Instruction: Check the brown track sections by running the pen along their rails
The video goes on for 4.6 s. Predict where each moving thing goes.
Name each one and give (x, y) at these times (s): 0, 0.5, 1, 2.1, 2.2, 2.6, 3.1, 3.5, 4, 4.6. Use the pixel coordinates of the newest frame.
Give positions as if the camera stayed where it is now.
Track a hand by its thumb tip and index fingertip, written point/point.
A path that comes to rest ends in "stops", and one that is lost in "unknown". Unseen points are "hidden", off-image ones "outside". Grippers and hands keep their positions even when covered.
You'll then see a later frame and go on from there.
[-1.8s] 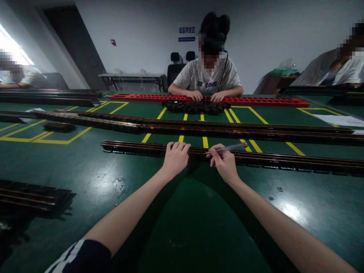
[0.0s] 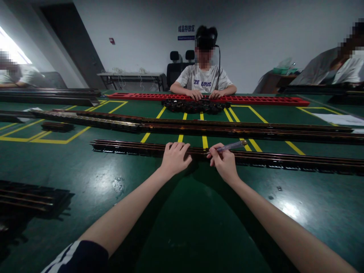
long brown track section: (238, 157) (238, 157) (237, 157) (237, 157) (236, 157) (234, 157) (232, 157) (231, 157) (230, 157) (227, 157)
left hand: (190, 154)/(189, 145) (191, 153)/(189, 146) (191, 154)/(189, 146) (189, 152)/(190, 146) (189, 152)/(191, 146) (186, 151)/(191, 146) (183, 152)/(190, 146) stops

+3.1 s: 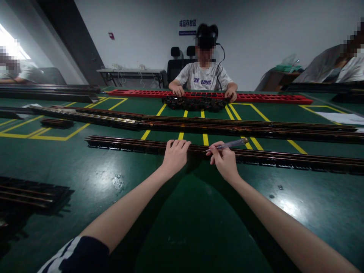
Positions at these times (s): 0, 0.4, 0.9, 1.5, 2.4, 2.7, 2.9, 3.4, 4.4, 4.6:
left hand: (183, 150)/(191, 143) (183, 150)/(190, 144) (181, 150)/(190, 143) (181, 149)/(189, 142) (192, 152)/(190, 143) stops

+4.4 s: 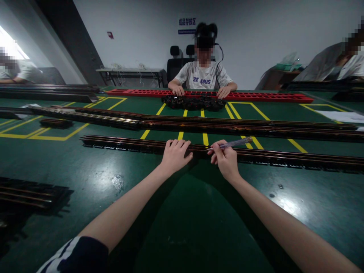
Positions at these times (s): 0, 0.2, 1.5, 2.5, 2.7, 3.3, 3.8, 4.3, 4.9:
long brown track section: (227, 154) (227, 154) (227, 153) (220, 153) stops
left hand: (192, 152)/(191, 143) (192, 151)/(190, 143) (192, 150)/(190, 143) (183, 149)/(192, 142) (182, 148)/(191, 142) (185, 150)/(191, 143) (191, 151)/(191, 143) unknown

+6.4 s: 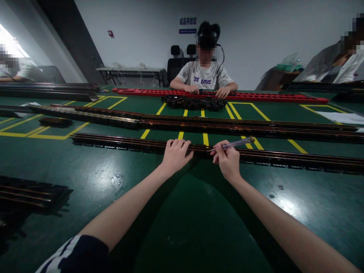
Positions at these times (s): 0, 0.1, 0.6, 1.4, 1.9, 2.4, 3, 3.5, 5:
long brown track section: (218, 152) (218, 152) (215, 152) (212, 152) (212, 151) (211, 151) stops
left hand: (193, 151)/(190, 144) (193, 151)/(190, 144) (190, 149)/(190, 143) (183, 149)/(191, 142) (182, 148)/(191, 142) (188, 150)/(192, 142) (194, 152)/(191, 143) (194, 151)/(191, 143) (192, 150)/(191, 142)

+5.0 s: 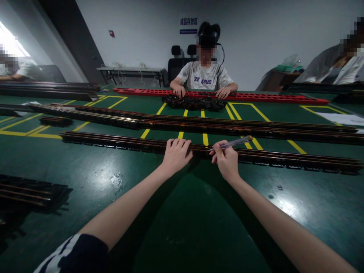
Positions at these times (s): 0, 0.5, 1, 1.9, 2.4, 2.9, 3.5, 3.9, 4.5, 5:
long brown track section: (208, 151) (206, 151) (204, 151) (201, 150) stops
left hand: (191, 150)/(191, 142) (189, 149)/(191, 143) (186, 149)/(191, 142) (182, 148)/(191, 143) (191, 152)/(191, 142) stops

